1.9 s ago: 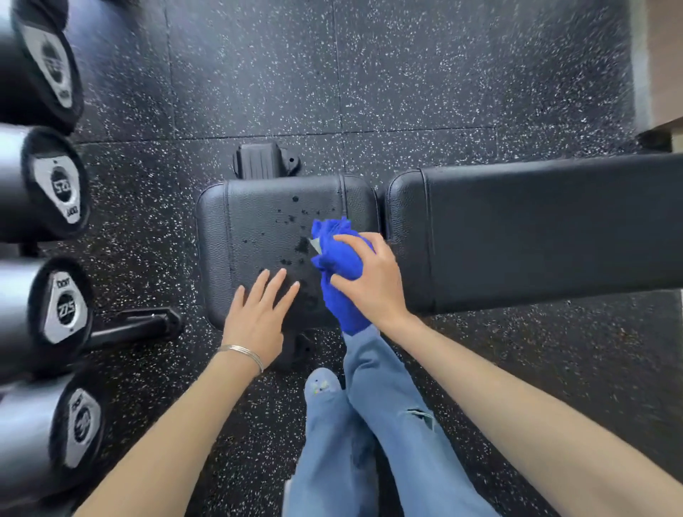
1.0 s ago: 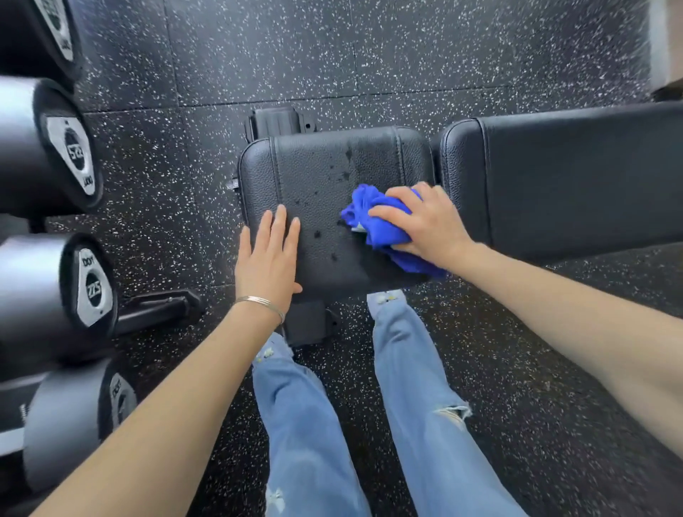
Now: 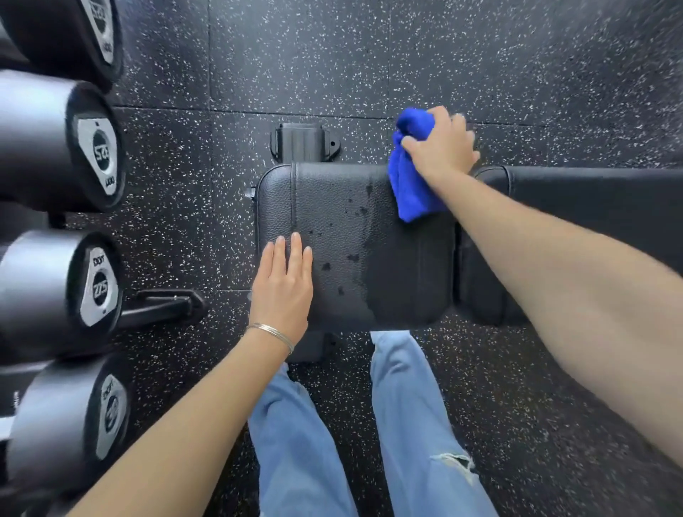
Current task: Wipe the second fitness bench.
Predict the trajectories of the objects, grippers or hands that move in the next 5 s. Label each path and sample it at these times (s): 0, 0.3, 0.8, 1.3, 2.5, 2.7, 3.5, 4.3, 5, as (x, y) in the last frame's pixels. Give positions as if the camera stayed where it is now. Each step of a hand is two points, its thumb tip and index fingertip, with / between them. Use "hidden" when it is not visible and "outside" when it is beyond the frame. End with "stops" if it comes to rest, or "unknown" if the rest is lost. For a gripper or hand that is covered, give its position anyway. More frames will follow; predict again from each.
blue towel: (411, 168) (376, 198) (353, 218) (310, 257) (319, 354) (416, 347) (444, 268) (356, 176) (285, 329)
left hand: (302, 300)/(307, 240) (302, 300)/(307, 239) (267, 299)/(274, 249) (261, 319)/(257, 257) (210, 293)/(218, 241) (250, 292)/(249, 240) (300, 291)/(292, 206) (303, 290)/(292, 206) (201, 286)/(210, 242)
right hand: (405, 137)/(428, 114) (365, 210)/(379, 177) (342, 214)/(348, 181) (302, 267)/(312, 237) (315, 368)/(317, 348) (410, 361)/(408, 332) (431, 270)/(442, 241) (326, 154)/(342, 138) (273, 339)/(278, 319)

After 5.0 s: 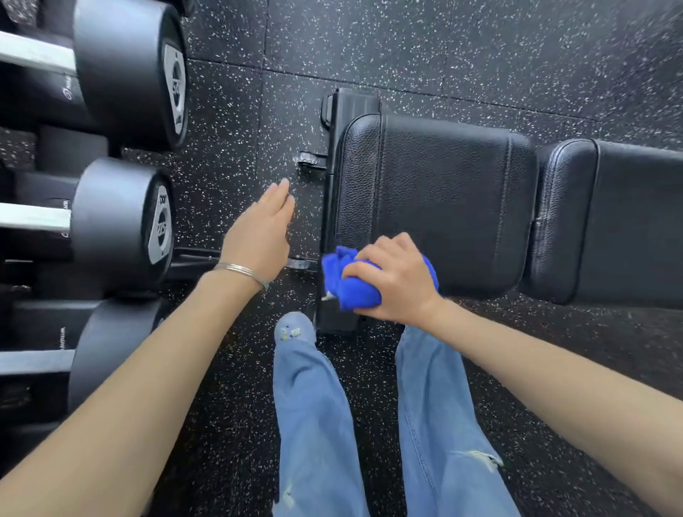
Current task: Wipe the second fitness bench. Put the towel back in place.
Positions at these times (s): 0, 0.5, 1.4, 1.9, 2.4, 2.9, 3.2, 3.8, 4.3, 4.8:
blue towel: (361, 281) (434, 180) (544, 188) (577, 249) (557, 359) hidden hidden hidden hidden hidden
left hand: (277, 230)/(289, 187) (351, 214)/(354, 163) (466, 236)/(482, 178) (466, 256)/(480, 205) (434, 344)/(447, 293) unknown
right hand: (349, 290)/(354, 272) (419, 174)/(434, 141) (538, 194)/(556, 165) (568, 256)/(584, 225) (545, 352)/(557, 312) unknown

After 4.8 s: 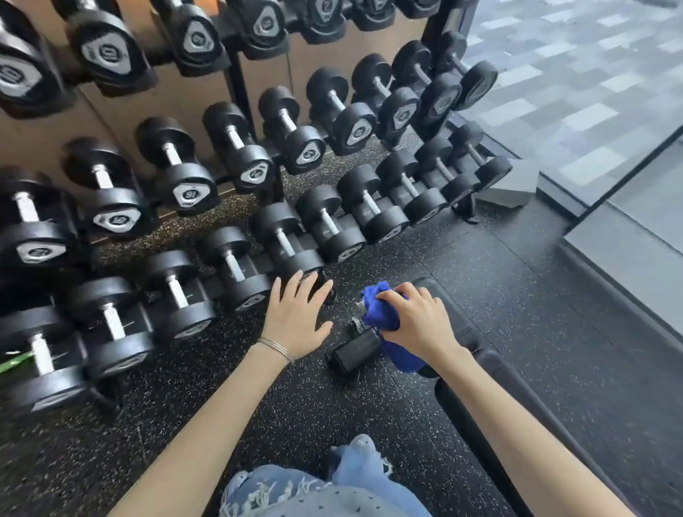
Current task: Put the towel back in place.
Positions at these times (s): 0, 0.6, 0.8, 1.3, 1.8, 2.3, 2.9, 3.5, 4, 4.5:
blue towel: (387, 323) (143, 419) (50, 470) outside outside outside outside outside outside outside
left hand: (331, 319)/(329, 276) (80, 450)/(57, 406) outside outside outside outside outside outside outside outside
right hand: (380, 331)/(380, 298) (133, 431)/(121, 391) (36, 487)/(19, 447) outside outside outside outside outside outside outside

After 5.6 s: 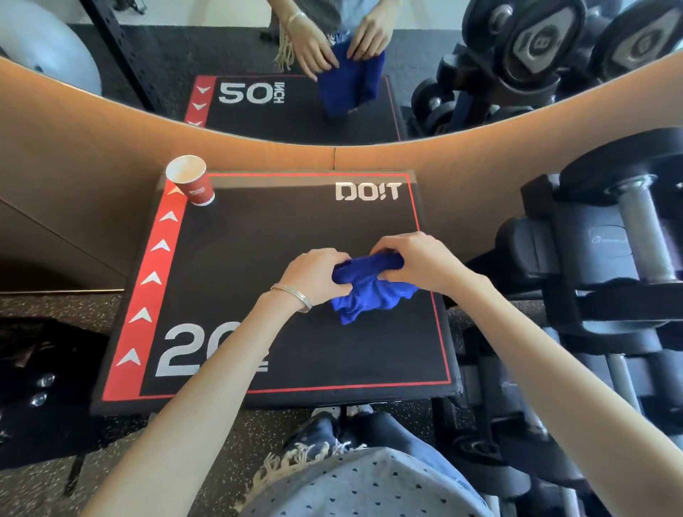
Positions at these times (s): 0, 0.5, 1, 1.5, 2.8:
blue towel: (369, 284) (368, 305) (368, 300) (375, 256) (378, 191)
left hand: (349, 284)/(349, 270) (332, 284)/(338, 257) (354, 331)/(358, 285) (362, 279)/(367, 241) (364, 212)/(370, 181)
right hand: (383, 273)/(372, 257) (402, 271)/(388, 259) (374, 322)/(379, 287) (383, 275)/(386, 244) (386, 203)/(387, 179)

